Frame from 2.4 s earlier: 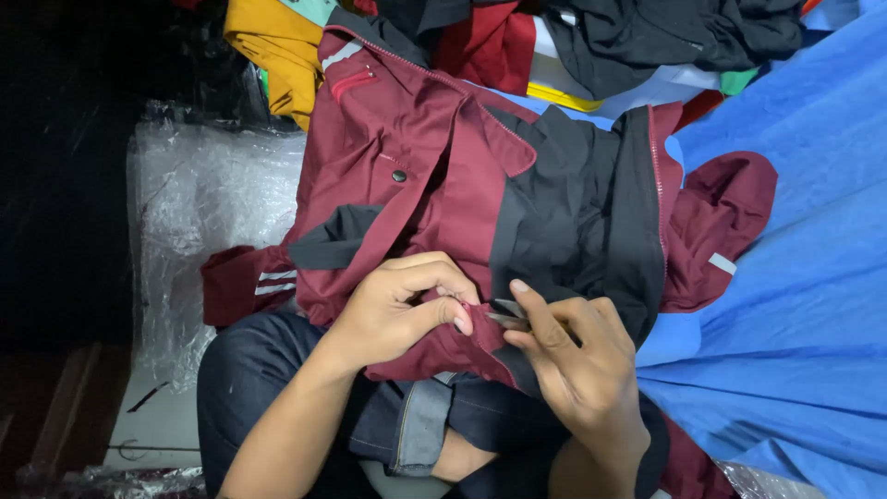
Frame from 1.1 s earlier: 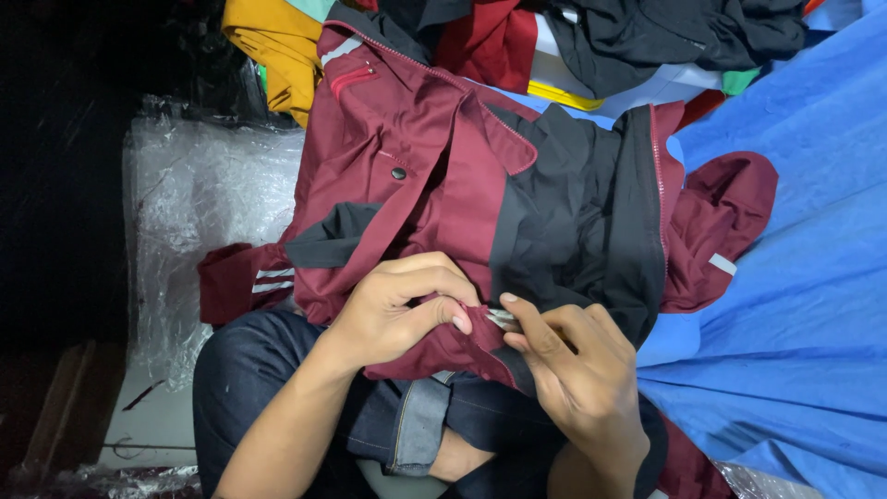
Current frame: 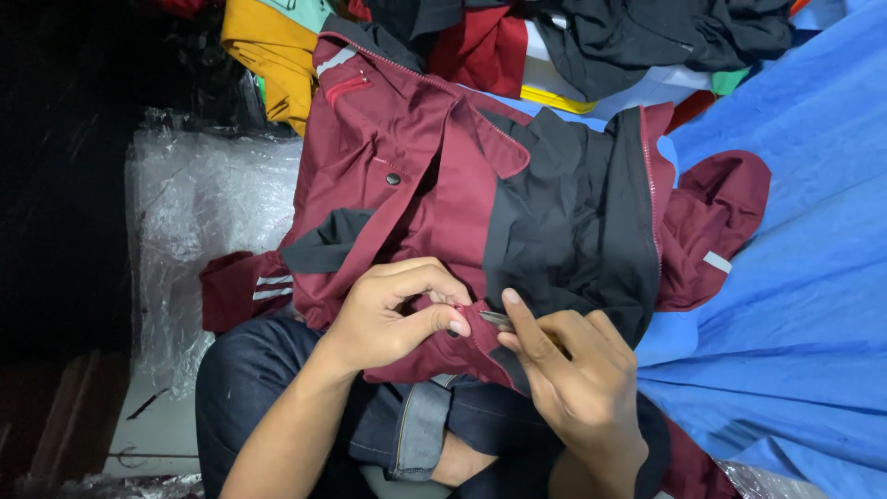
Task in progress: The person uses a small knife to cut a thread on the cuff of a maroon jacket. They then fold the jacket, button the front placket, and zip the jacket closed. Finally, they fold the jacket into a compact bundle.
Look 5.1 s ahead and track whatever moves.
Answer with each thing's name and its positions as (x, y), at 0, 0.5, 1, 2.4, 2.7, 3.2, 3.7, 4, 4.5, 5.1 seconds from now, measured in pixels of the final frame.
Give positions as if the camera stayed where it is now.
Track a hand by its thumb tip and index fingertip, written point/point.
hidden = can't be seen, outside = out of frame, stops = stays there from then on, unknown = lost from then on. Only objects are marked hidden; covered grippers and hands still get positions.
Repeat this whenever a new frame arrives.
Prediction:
yellow thread snips: (509, 323) (504, 342) (519, 334) (508, 324) (508, 320) (519, 339) (513, 324) (512, 323) (507, 323) (515, 324)
right hand: (505, 325)/(507, 298) (501, 344)/(500, 318) (516, 337)/(518, 306) (505, 338)/(505, 299) (508, 329)/(505, 301) (521, 346)/(520, 316) (511, 334)/(513, 299) (508, 334)/(511, 299) (506, 324)/(506, 305) (512, 332)/(515, 299)

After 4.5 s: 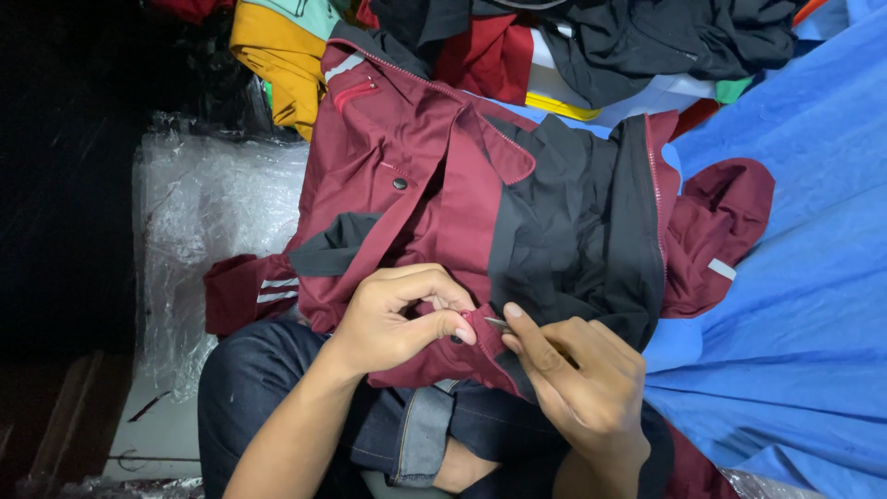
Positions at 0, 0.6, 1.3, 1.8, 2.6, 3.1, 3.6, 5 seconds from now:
yellow thread snips: (510, 327) (517, 328) (527, 329) (537, 329) (536, 322) (532, 315) (533, 315) (558, 268)
left hand: (478, 328)/(470, 321) (477, 327)/(470, 318) (481, 324)/(482, 303) (475, 293)/(484, 292) (479, 298)/(495, 273) (457, 281)/(469, 297) (455, 281)/(470, 303) (454, 261)/(434, 224)
right hand: (509, 329)/(509, 309) (515, 336)/(518, 304) (517, 338)/(521, 300) (515, 333)/(524, 296) (517, 324)/(527, 304) (522, 324)/(523, 297) (512, 315)/(511, 296) (531, 261)/(544, 264)

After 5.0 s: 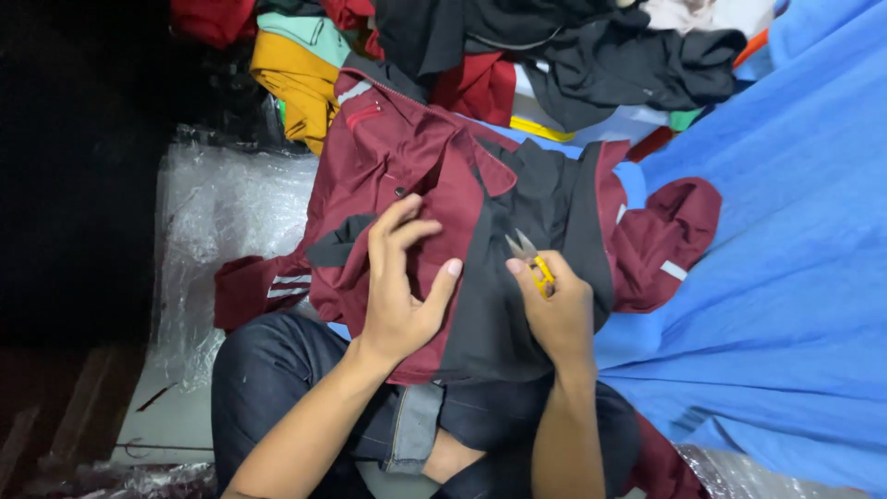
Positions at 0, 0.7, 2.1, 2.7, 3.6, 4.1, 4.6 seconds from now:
maroon jacket with dark lining: (464, 238) (453, 278) (445, 350) (443, 328) (442, 350) (434, 480) (459, 348)
yellow thread snips: (535, 265) (490, 422) (758, 369) (565, 167) (596, 205) stops
left hand: (449, 254)/(434, 223) (412, 481)/outside (256, 376)/(252, 373) (408, 148)/(399, 172) (398, 239)/(385, 215) outside (322, 155)/(266, 185)
right hand: (514, 260)/(525, 263) (463, 430)/(479, 422) (747, 347)/(666, 351) (554, 172)/(565, 174) (389, 406)/(421, 358) (654, 493)/(645, 494) (698, 231)/(717, 223)

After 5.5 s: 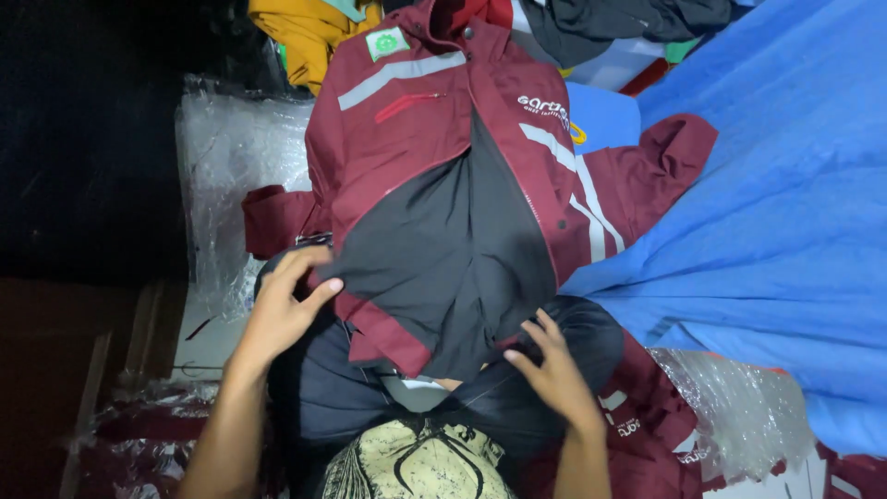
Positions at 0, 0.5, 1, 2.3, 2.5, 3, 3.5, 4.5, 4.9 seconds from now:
maroon jacket with dark lining: (457, 187) (458, 200) (463, 238) (467, 182) (466, 185) (468, 180) (466, 192) stops
left hand: (340, 283)/(334, 257) (325, 313)/(318, 311) (333, 412)/(299, 387) (450, 267)/(459, 254) (446, 267)/(444, 263) (433, 270)/(445, 268) (445, 340)/(431, 306) (457, 330)/(448, 322) (448, 332)/(437, 312)
right hand: (511, 348)/(520, 322) (496, 365)/(500, 336) (548, 365)/(546, 349) (487, 267)/(507, 239) (506, 259)/(518, 264) (530, 231)/(529, 240) (493, 280)/(492, 293) (475, 347)/(468, 381) (473, 328)/(474, 336)

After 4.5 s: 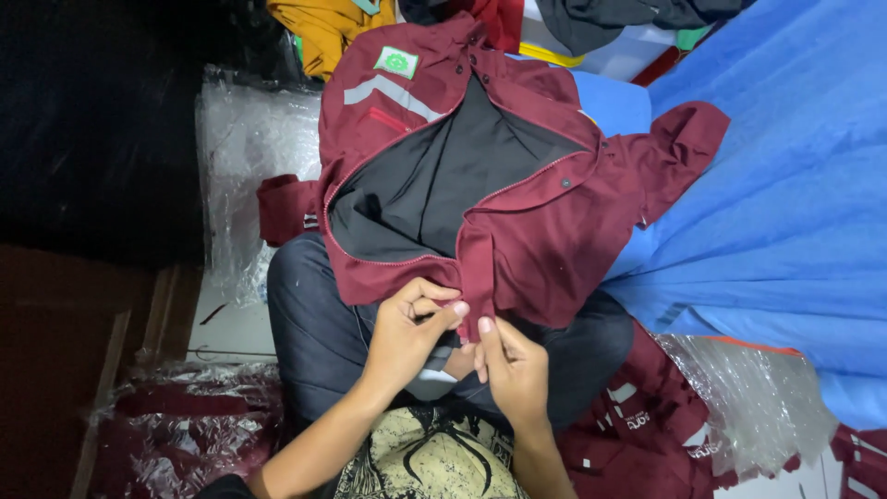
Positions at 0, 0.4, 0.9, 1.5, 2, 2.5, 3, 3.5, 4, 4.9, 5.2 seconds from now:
left hand: (466, 308)/(457, 301) (457, 310)/(446, 291) (464, 315)/(453, 303) (451, 304)/(442, 282) (454, 313)/(441, 283) (440, 296)/(433, 271) (444, 309)/(437, 279) (452, 308)/(436, 275) (448, 302)/(423, 273) (459, 308)/(438, 274) (464, 314)/(444, 271)
right hand: (484, 323)/(476, 358) (482, 308)/(483, 316) (481, 315)/(491, 319) (471, 315)/(483, 319) (471, 313)/(483, 314) (472, 313)/(486, 315) (470, 316)/(485, 315) (464, 321)/(479, 308) (468, 319)/(479, 309) (462, 317)/(476, 308) (469, 318)/(472, 305)

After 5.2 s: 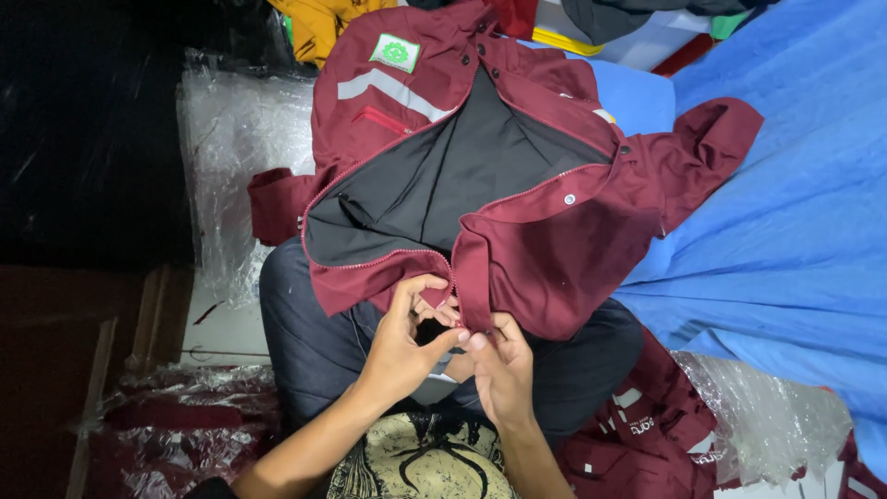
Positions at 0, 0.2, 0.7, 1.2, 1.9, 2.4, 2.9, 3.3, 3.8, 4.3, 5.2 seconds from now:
left hand: (467, 332)/(446, 285) (460, 331)/(451, 283) (456, 336)/(443, 289) (452, 327)/(436, 276) (459, 326)/(451, 281) (413, 297)/(435, 292) (426, 328)/(415, 329) (445, 314)/(440, 318) (454, 317)/(443, 337) (454, 318)/(450, 328) (452, 331)/(441, 346)
right hand: (472, 333)/(476, 318) (470, 332)/(480, 306) (468, 324)/(464, 315) (447, 340)/(458, 320) (457, 337)/(463, 295) (465, 334)/(470, 312) (464, 328)/(470, 316) (471, 331)/(483, 314) (473, 329)/(487, 310) (471, 327)/(487, 308) (465, 325)/(483, 321)

